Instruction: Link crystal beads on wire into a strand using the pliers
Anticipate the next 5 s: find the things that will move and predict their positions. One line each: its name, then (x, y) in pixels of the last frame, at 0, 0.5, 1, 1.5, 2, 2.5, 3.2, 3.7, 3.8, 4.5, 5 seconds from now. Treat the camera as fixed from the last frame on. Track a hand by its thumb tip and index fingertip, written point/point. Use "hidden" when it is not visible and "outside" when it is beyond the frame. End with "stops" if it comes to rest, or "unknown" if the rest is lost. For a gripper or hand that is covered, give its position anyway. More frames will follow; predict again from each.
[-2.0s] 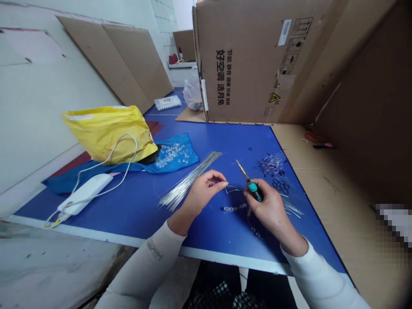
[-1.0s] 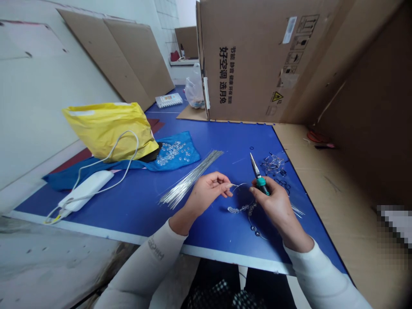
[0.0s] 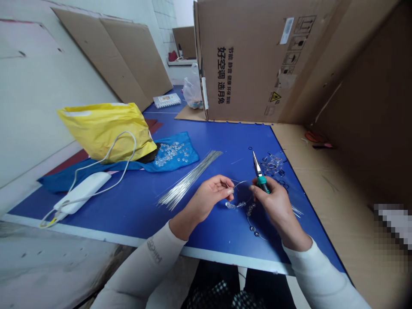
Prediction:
green-handled needle-nose pliers: (261, 180) (241, 194) stops
crystal bead and wire strand: (247, 204) (231, 191) (231, 191) (231, 191) (231, 192) (231, 191) (231, 191) (230, 191) (230, 191) (229, 192) (228, 196)
left hand: (233, 189)/(232, 186) (217, 174)/(214, 170) (219, 176)/(216, 171) (218, 174)/(215, 173) (218, 174)/(216, 173) (219, 175)/(217, 172) (217, 173)/(216, 172) stops
right hand: (250, 185)/(252, 183) (236, 199)/(236, 198) (235, 198)/(236, 197) (235, 199)/(236, 198) (235, 197)/(237, 197) (235, 197)/(237, 196) (235, 199)/(236, 197) (234, 200)/(236, 198) (235, 200)/(236, 198) (235, 200)/(239, 196) (237, 198)/(241, 192)

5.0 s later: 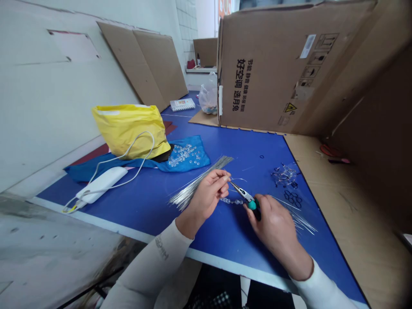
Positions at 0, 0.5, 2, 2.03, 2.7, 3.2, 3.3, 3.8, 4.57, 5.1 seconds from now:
left hand: (230, 176)/(228, 176) (232, 179)/(234, 177) (232, 182)/(230, 182) stops

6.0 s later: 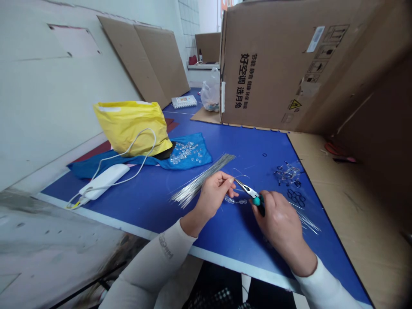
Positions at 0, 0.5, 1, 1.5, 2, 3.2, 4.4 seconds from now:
green-handled needle-nose pliers: (256, 199) (257, 199) (254, 200) (260, 201) (265, 203) (263, 204) (268, 190)
crystal bead and wire strand: (243, 202) (243, 206) (239, 209) (239, 210) (240, 206) (244, 209) (252, 213)
left hand: (235, 178)/(234, 182) (236, 178)/(234, 182) (232, 181)/(229, 185) (234, 187)/(232, 191) (236, 186)/(237, 187) (237, 184)/(238, 187) (244, 191)/(244, 194)
right hand: (254, 201)/(259, 196) (255, 201)/(259, 196) (256, 204)/(258, 198) (264, 205)/(264, 202) (261, 208)/(266, 205) (258, 209)/(262, 200) (261, 196)/(259, 189)

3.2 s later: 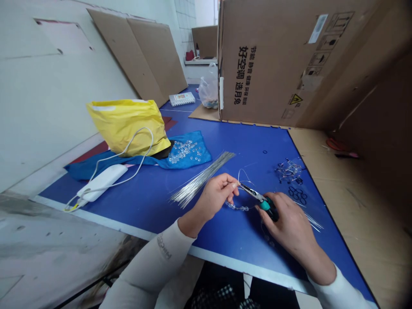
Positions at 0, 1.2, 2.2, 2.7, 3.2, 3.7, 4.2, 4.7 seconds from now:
green-handled needle-nose pliers: (265, 203) (270, 189) (265, 192) (264, 193) (267, 192) (266, 199) stops
crystal bead and wire strand: (245, 209) (253, 212) (257, 222) (257, 221) (255, 210) (242, 202) (241, 198) (242, 201)
left hand: (238, 183)/(238, 186) (245, 190)/(245, 193) (251, 196)/(248, 199) (253, 200)/(247, 204) (247, 190)/(243, 195) (236, 181)/(235, 187) stops
right hand: (259, 208)/(263, 198) (263, 195)/(260, 188) (261, 200)/(259, 200) (260, 202)/(258, 201) (264, 198)/(262, 191) (268, 201)/(265, 193) stops

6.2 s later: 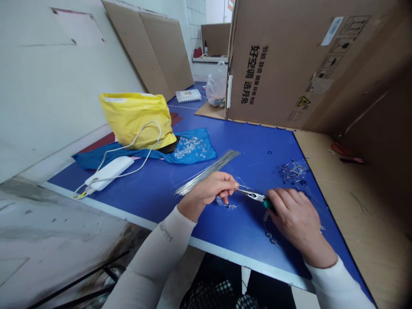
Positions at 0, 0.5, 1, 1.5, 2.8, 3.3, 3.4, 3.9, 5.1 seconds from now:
green-handled needle-nose pliers: (265, 201) (265, 201) (266, 201) (266, 201) (267, 205) (265, 211) (265, 211) (267, 206) (270, 183)
crystal bead and wire strand: (239, 205) (238, 205) (238, 204) (238, 204) (240, 206) (241, 206) (241, 204) (243, 201) (262, 208)
left hand: (241, 185)/(236, 189) (240, 185)/(235, 189) (239, 184)/(236, 189) (239, 184)/(236, 189) (243, 189)/(236, 194) (241, 193)/(234, 199) (241, 192)/(235, 199) (237, 189)/(240, 192) (246, 198)/(253, 201)
right hand: (271, 201)/(267, 195) (270, 201)/(266, 195) (271, 202)/(267, 194) (270, 201)/(267, 194) (270, 207)/(265, 200) (268, 215)/(260, 208) (268, 215)/(260, 208) (270, 211)/(262, 204) (260, 190)/(260, 186)

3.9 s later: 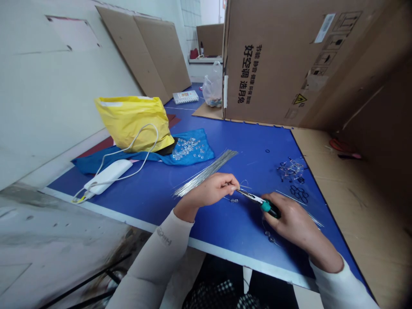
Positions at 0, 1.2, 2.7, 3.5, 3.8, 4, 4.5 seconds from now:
green-handled needle-nose pliers: (265, 204) (268, 181) (271, 180) (274, 179) (273, 180) (275, 177) (283, 199)
crystal bead and wire strand: (241, 201) (259, 207) (263, 206) (265, 207) (264, 208) (263, 210) (259, 209)
left hand: (235, 188)/(238, 192) (244, 197)/(251, 200) (251, 195)/(255, 197) (251, 193)/(256, 196) (252, 193)/(256, 196) (250, 190)/(255, 194) (247, 185)/(251, 188)
right hand: (268, 210)/(260, 203) (257, 188)/(258, 185) (260, 185)/(260, 182) (262, 183)/(262, 180) (261, 183)/(262, 180) (265, 178)/(262, 177) (274, 201)/(276, 192)

